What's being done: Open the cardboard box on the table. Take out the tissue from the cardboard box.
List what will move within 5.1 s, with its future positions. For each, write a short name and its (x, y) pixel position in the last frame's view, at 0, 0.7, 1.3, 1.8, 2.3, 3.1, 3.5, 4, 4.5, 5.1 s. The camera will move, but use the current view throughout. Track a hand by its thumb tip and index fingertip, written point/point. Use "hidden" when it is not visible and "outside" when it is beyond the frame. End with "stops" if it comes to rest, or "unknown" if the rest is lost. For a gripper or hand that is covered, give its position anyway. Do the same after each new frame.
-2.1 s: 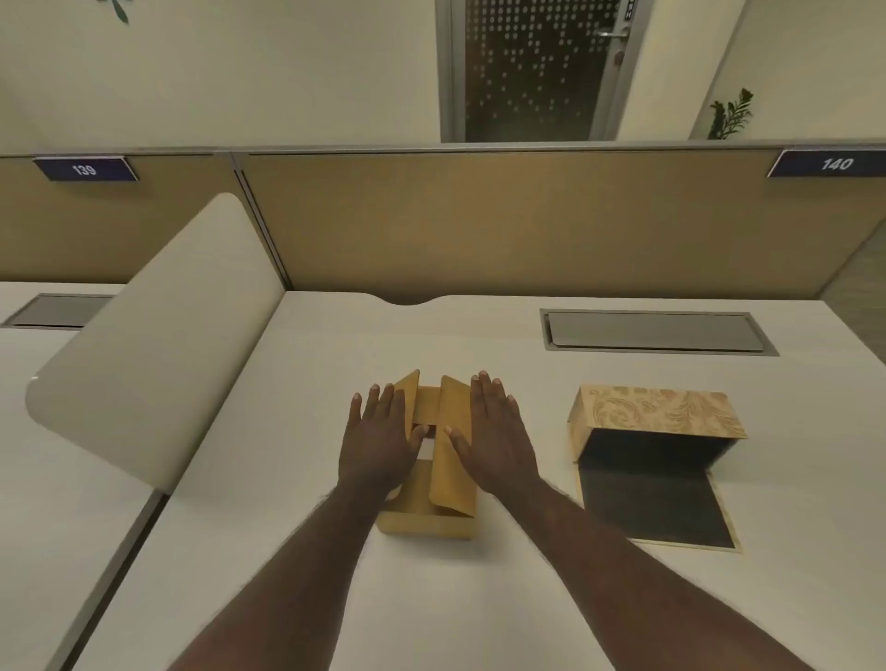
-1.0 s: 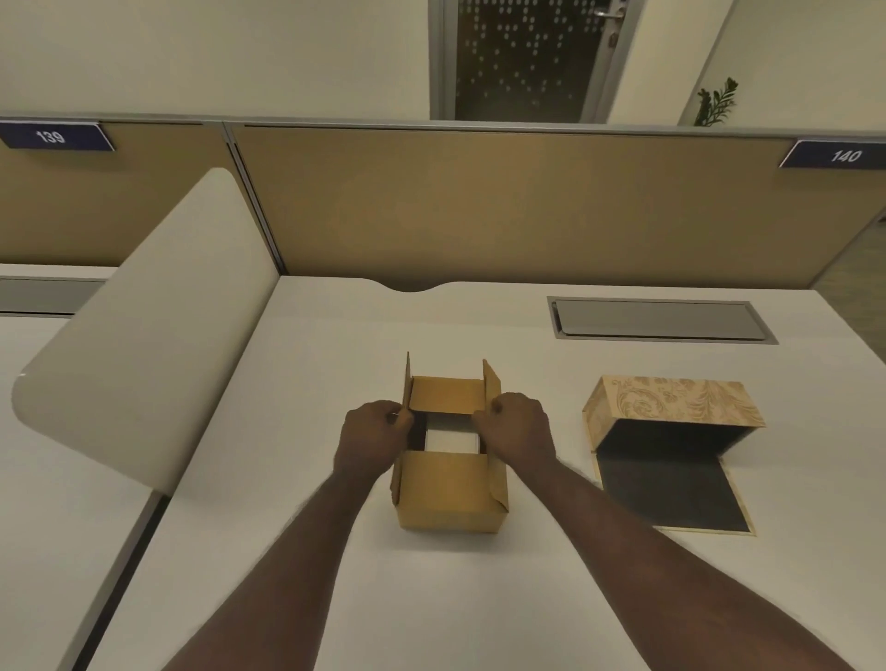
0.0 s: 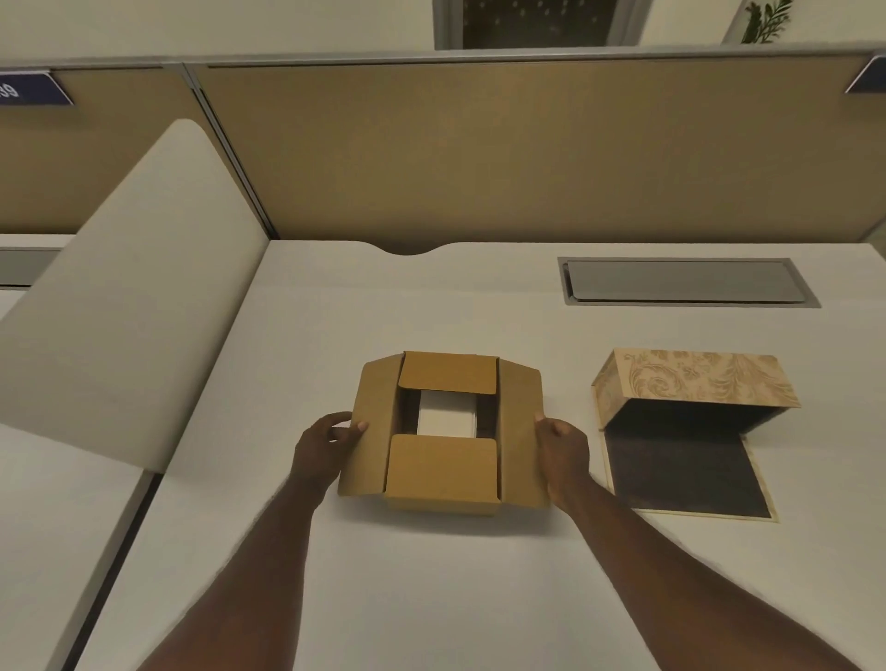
left hand: (364, 417)/(352, 413) (438, 401)/(437, 342) (442, 320)/(427, 305) (441, 334)/(437, 313) (442, 332)/(431, 311) (444, 405)/(424, 430) (448, 403)/(436, 429) (462, 407)/(442, 429) (465, 407)/(446, 430) (459, 405)/(451, 422)
right hand: (543, 415)/(535, 422) (433, 460)/(449, 428) (421, 510)/(422, 502) (449, 553)/(442, 538) (427, 510)/(430, 496) (448, 424)/(472, 431) (448, 427)/(463, 435) (450, 424)/(464, 433) (455, 424)/(467, 434) (445, 416)/(462, 431)

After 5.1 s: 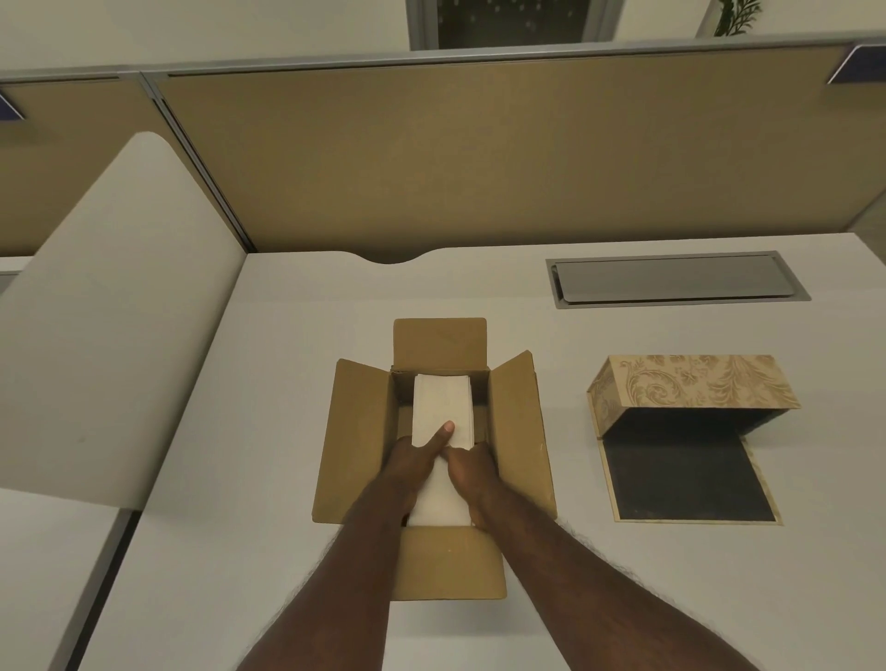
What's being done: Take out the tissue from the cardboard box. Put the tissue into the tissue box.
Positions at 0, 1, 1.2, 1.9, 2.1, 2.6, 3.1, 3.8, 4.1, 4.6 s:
stack of white tissues: (442, 448) (439, 449) (440, 446) (445, 419) (466, 404) (678, 385) (822, 469) (778, 516) (771, 504) (741, 489)
left hand: (452, 423)/(445, 440) (433, 409)/(440, 429) (434, 403)/(442, 422) (437, 358)/(447, 370) (458, 334)/(466, 350) (692, 337)/(663, 344) (861, 435)/(801, 442) (788, 502)/(774, 515) (732, 517)/(701, 510) (680, 494)/(671, 480)
right hand: (438, 435)/(457, 448) (431, 429)/(434, 444) (428, 425)/(439, 438) (451, 371)/(455, 366) (484, 346)/(482, 348) (717, 325)/(657, 335) (862, 436)/(809, 431) (800, 500)/(763, 482) (795, 501)/(769, 481) (789, 485)/(777, 473)

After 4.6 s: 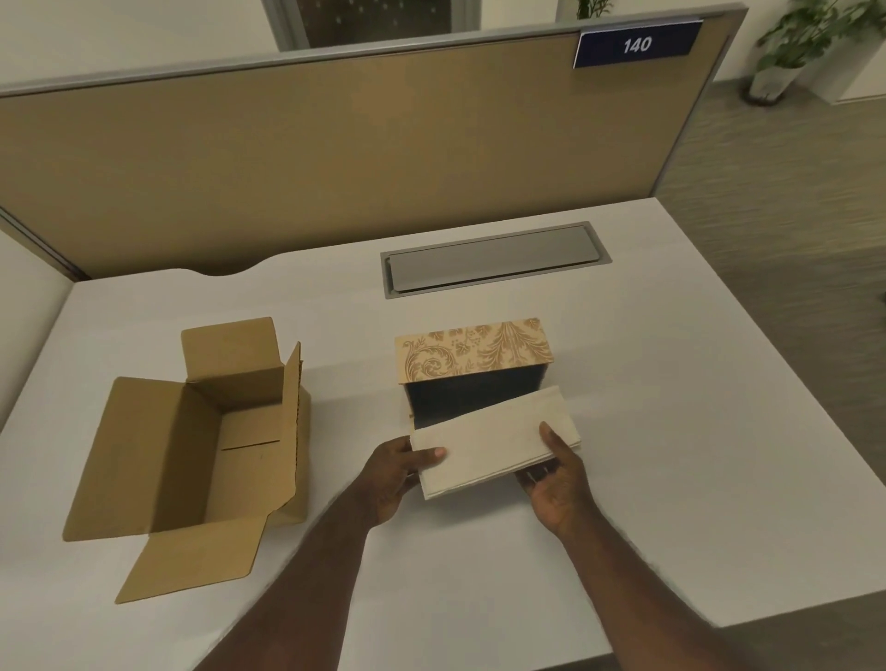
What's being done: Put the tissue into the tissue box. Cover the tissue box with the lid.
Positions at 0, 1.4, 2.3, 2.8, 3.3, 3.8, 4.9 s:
stack of white tissues: (494, 441) (478, 410) (479, 410) (479, 412) (481, 408) (483, 422) (483, 422)
floral patterned tissue box with hinged lid: (473, 365) (473, 365) (473, 365) (473, 365) (474, 353) (476, 369) (479, 387)
left hand: (443, 455)/(444, 444) (436, 412)/(431, 408) (431, 414)/(430, 413) (437, 418)/(403, 397) (437, 421)/(421, 355) (432, 425)/(409, 361) (440, 433)/(407, 371)
right hand: (534, 431)/(534, 422) (522, 403)/(525, 409) (522, 400)/(528, 404) (522, 399)/(542, 394) (527, 401)/(525, 330) (526, 408)/(532, 340) (533, 409)/(543, 351)

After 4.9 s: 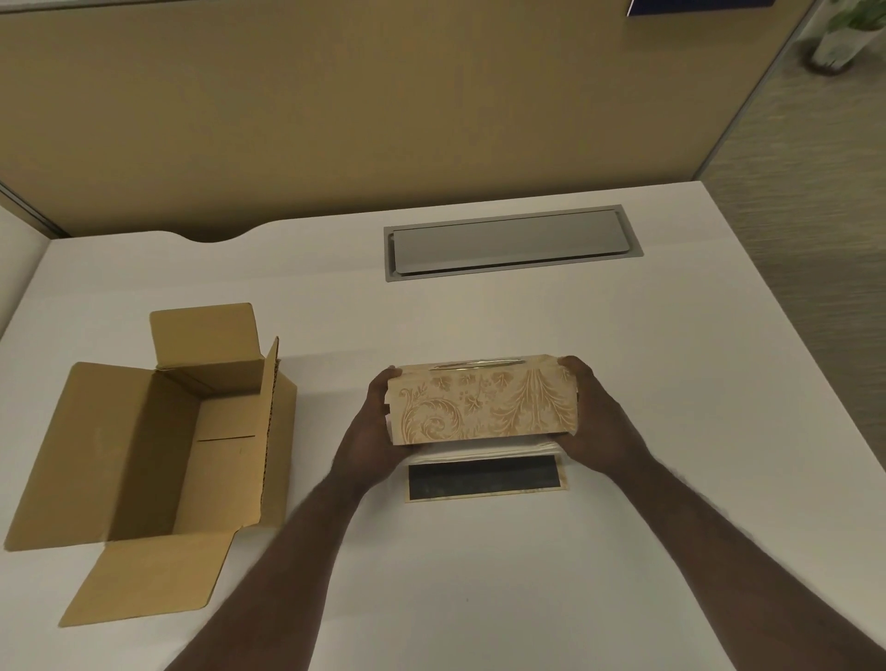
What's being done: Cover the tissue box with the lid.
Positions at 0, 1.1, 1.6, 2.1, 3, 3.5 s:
floral patterned tissue box with hinged lid: (482, 403) (485, 435) (486, 443) (483, 452) (485, 458) (483, 474)
left hand: (435, 449)/(401, 375) (432, 496)/(419, 434) (427, 499)/(418, 442) (422, 507)/(417, 449) (426, 513)/(415, 444) (421, 441)/(396, 376)
right hand: (541, 428)/(558, 364) (546, 482)/(551, 416) (545, 490)/(552, 431) (540, 498)/(552, 445) (539, 505)/(552, 445) (547, 439)/(543, 390)

